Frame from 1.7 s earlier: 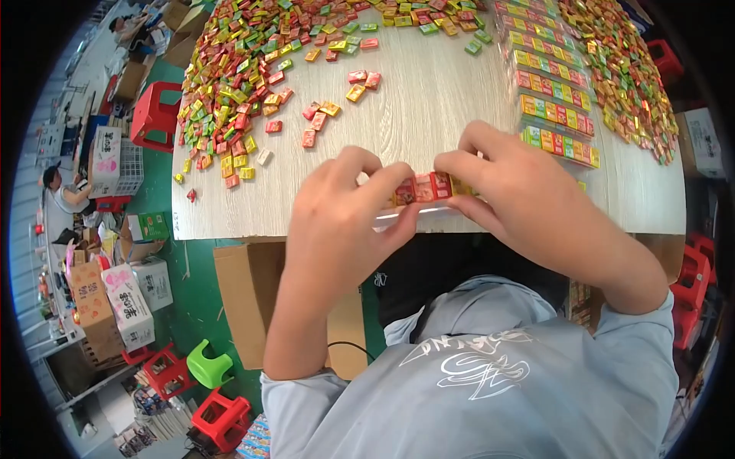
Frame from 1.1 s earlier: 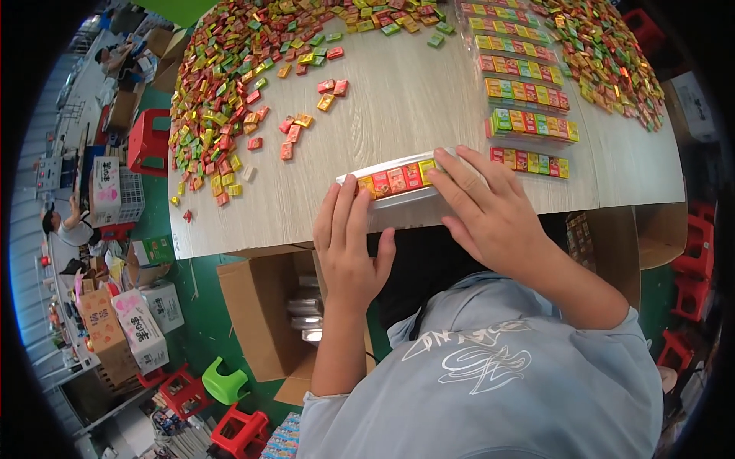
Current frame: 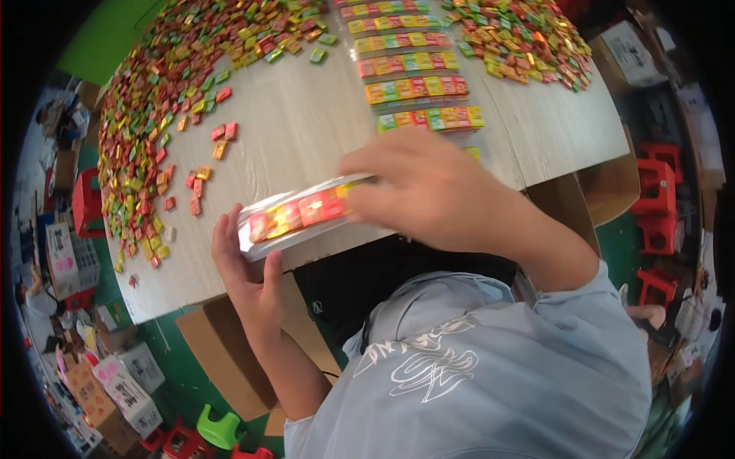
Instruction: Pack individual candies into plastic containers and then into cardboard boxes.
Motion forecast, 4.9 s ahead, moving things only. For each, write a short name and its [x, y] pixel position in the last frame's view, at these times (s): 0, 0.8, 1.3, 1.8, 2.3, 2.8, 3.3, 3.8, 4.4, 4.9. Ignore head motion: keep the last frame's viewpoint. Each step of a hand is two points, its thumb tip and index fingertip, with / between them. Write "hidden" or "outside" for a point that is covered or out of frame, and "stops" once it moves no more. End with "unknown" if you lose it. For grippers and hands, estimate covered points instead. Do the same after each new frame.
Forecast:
clear plastic tray of candies: [301, 213] [447, 156] [428, 161] stops
orange wrapped candy: [203, 173] [203, 173] [203, 173] [203, 173] [203, 173] [203, 173] [203, 173] [203, 173] [221, 199] [218, 206]
orange wrapped candy: [219, 149] [219, 149] [219, 149] [228, 160] [230, 149] [231, 138] [224, 146] [216, 154] [234, 146] [252, 139]
pink wrapped candy: [197, 188] [197, 188] [197, 188] [197, 188] [196, 213] [177, 229] [177, 229] [177, 229] [177, 229] [183, 224]
red wrapped candy: [231, 131] [231, 131] [231, 131] [231, 131] [231, 131] [230, 143] [192, 229] [201, 216] [200, 215] hidden
left hand: [273, 248]/[223, 214] [221, 216]/[202, 190] [223, 221]/[206, 201] [214, 220]/[196, 205] [220, 214]/[205, 201] [204, 228]/[186, 208] [202, 232]/[181, 213] [210, 226]/[195, 209] [210, 225]/[192, 204] [214, 226]/[203, 200]
right hand: [373, 214]/[366, 199] [486, 168]/[480, 152] [250, 150]/[239, 138] [244, 150]/[233, 148] [267, 121]/[259, 117] [246, 143]/[236, 133] [213, 209]/[196, 208] [232, 156]/[212, 152] [245, 189]/[231, 184] [265, 144]/[254, 130]

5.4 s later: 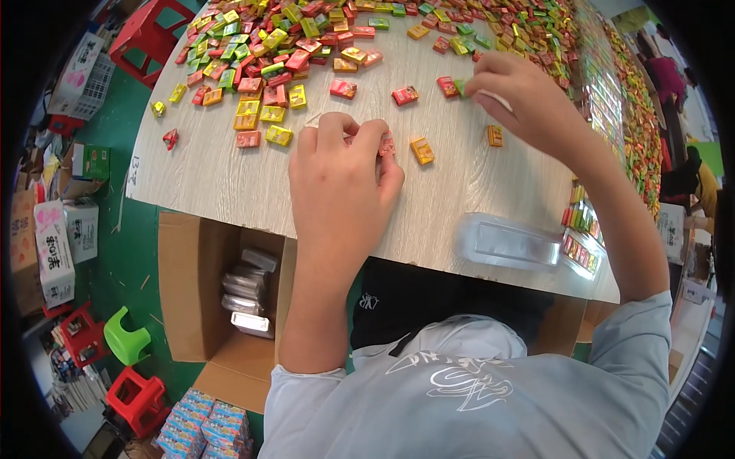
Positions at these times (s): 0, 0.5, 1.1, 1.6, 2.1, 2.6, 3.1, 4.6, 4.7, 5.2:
clear plastic tray: [511, 242] [511, 242] [511, 242] [511, 242] [511, 242] [511, 242] [511, 242] [502, 235] [546, 246] [544, 260]
orange wrapped candy: [421, 150] [421, 150] [421, 150] [418, 148] [429, 151] [493, 139] [526, 239] hidden hidden hidden
orange wrapped candy: [495, 135] [495, 135] [495, 135] hidden hidden hidden [531, 234] hidden hidden hidden
pink wrapped candy: [387, 146] [380, 164] [360, 172] [367, 171] [420, 167] [519, 165] [546, 268] hidden hidden hidden
green wrapped candy: [463, 87] [451, 143] [451, 143] [450, 133] [440, 144] [501, 130] [530, 234] hidden hidden hidden
yellow wrapped candy: [458, 46] [458, 44] [423, 75] [390, 142] [415, 151] [473, 134] [509, 234] hidden hidden hidden
left hand: [384, 154]/[379, 137] [370, 179]/[368, 154] [354, 184]/[351, 155] [362, 179]/[352, 145] [403, 167]/[406, 141] [451, 149]/[462, 124] [488, 242]/[510, 222] [466, 254]/[454, 175] [470, 252]/[444, 163] outside
right hand: [482, 95]/[476, 88] [462, 67]/[462, 52] [439, 85]/[439, 74] [431, 136]/[435, 124] [444, 161]/[435, 126] [500, 155]/[502, 135] [533, 254]/[541, 229] [549, 275]/[561, 262] [567, 278]/[578, 267] [562, 290]/[572, 277]

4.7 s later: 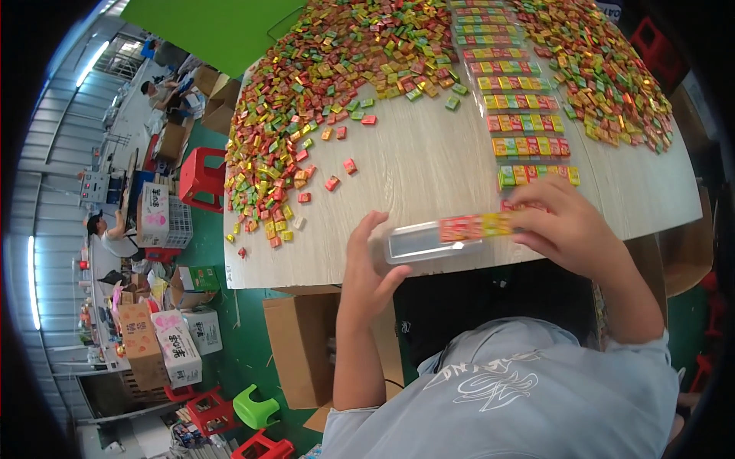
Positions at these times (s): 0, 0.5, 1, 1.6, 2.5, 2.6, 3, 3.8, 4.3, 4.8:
clear plastic tray: [477, 226] [536, 234] [535, 232] [542, 208] stops
yellow wrapped candy: hidden hidden hidden hidden [378, 182] [378, 182] [380, 181] [410, 182] [410, 182] [410, 200]
pink wrapped candy: hidden hidden hidden hidden hidden hidden hidden [408, 162] [410, 166] [386, 209]
red wrapped candy: hidden hidden hidden hidden hidden [357, 192] [359, 211] [363, 213] [363, 213] [377, 223]
left hand: [409, 260]/[370, 211] [241, 90]/[224, 86] [281, 85]/[273, 81] [366, 130]/[356, 106] [380, 211]/[366, 189] [381, 212]/[367, 192] [369, 213]/[359, 213] [372, 215]/[365, 211] [372, 216]/[364, 208] [387, 228]/[377, 217]
right hand: [519, 243]/[519, 228] [570, 254]/[570, 236] [565, 250]/[568, 229] [574, 232]/[574, 208] [399, 156]/[397, 147] [400, 158]/[397, 150] [387, 169]/[376, 162] [428, 148]/[408, 146] [425, 163]/[404, 164] [412, 208]/[386, 201]

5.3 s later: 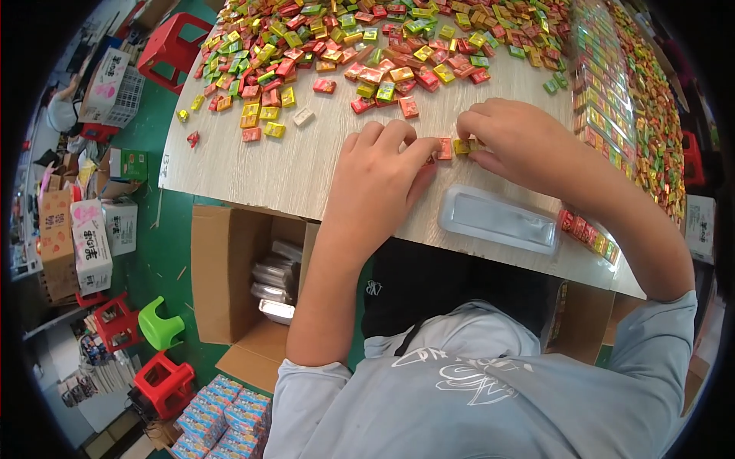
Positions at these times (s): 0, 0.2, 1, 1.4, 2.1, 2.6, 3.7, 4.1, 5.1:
green wrapped candy: [386, 91] [386, 91] [378, 142] [394, 159] [408, 164] [407, 163] [407, 163] [406, 161] [413, 162]
red wrapped candy: hidden hidden hidden [363, 133] [360, 132] [373, 154] [385, 167] [393, 167] hidden
left hand: [426, 167]/[432, 149] [421, 158]/[421, 127] [375, 159]/[370, 145] [389, 170]/[383, 163] [412, 177]/[405, 151] [374, 173]/[370, 155] [395, 185]/[389, 145] [406, 180]/[403, 142] [427, 168]/[422, 142]
right hand: [479, 156]/[472, 134] [475, 162]/[489, 145] [469, 149]/[466, 129] [479, 157]/[471, 131] [416, 85]/[415, 64] [451, 104]/[447, 93] [454, 123]/[448, 114] [480, 152]/[471, 134] [482, 155]/[464, 129]

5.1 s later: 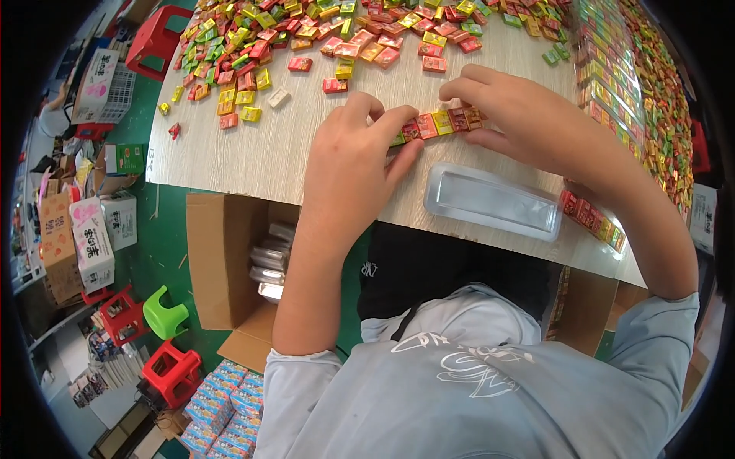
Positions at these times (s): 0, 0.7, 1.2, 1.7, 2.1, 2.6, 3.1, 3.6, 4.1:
clear plastic tray: [493, 202] [493, 202] [493, 202] [493, 202] [493, 202] [493, 202] [493, 202] [488, 205] [458, 193]
red wrapped candy: [410, 131] [383, 143] [408, 130] [408, 126] [408, 123] [414, 112] [485, 193] [473, 200] hidden
green wrapped candy: [396, 138] [368, 151] [380, 143] [392, 135] [391, 131] [394, 122] [464, 197] hidden hidden
left hand: [412, 143]/[405, 116] [379, 161]/[366, 134] [420, 138]/[413, 110] [417, 136]/[409, 110] [414, 134]/[408, 108] [424, 129]/[418, 102] [475, 205]/[491, 175] [466, 220]/[461, 186] [442, 209]/[414, 137]
right hand: [474, 129]/[452, 101] [419, 135]/[424, 121] [461, 128]/[444, 100] [458, 133]/[447, 105] [452, 130]/[444, 105] [470, 123]/[463, 94] [529, 224]/[540, 200] [520, 252]/[530, 217] [480, 240]/[503, 210]

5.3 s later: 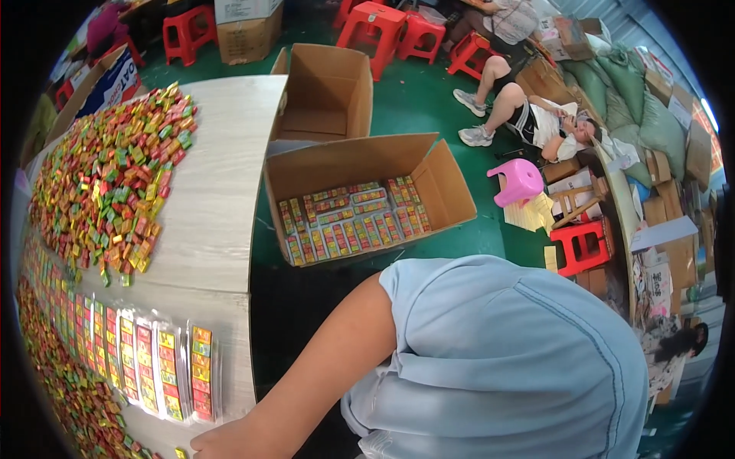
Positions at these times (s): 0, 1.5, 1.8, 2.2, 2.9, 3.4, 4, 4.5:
right hand: outside [233, 361]/[205, 347] [233, 368]/[201, 350] [228, 369]/[196, 341] unknown

